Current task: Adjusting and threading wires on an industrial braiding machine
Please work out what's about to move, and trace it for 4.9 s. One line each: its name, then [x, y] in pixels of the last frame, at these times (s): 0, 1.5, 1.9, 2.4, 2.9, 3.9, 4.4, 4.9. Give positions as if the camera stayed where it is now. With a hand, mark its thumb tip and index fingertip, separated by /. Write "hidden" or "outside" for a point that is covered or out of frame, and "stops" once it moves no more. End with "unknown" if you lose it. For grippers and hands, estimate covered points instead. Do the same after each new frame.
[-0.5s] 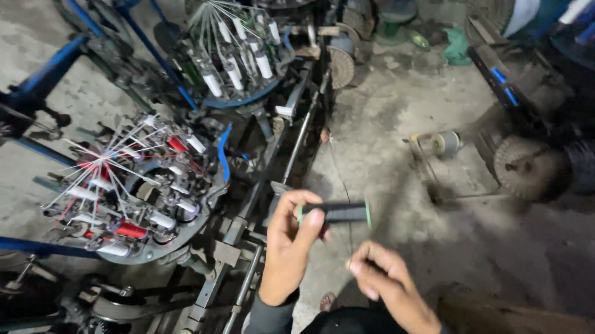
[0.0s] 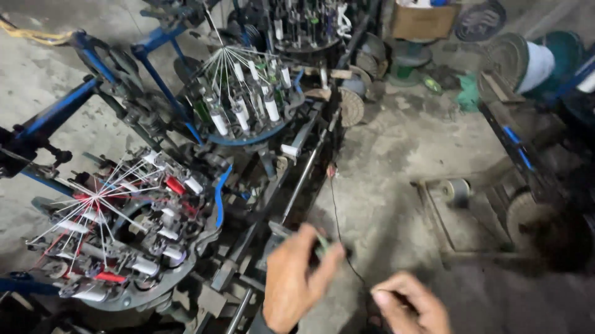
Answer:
black thread bobbin with green ends: [329, 250] [419, 139] [387, 221] outside outside [371, 330] [359, 326] [395, 253]
loose black thread strand: [356, 274] [419, 145] [388, 210] [403, 198] [461, 256] [423, 264] [409, 251] hidden
left hand: [343, 255]/[330, 252] [408, 140]/[398, 131] [369, 217]/[368, 204] outside outside/[335, 330] outside/[365, 330] [365, 327]/[351, 311] [367, 238]/[377, 228]
right hand: [380, 287]/[381, 299] [437, 158]/[426, 166] [389, 191]/[372, 201] [423, 210]/[438, 235] [510, 250]/[510, 254] [447, 299]/[446, 311] [415, 292]/[411, 302] [415, 246]/[406, 254]

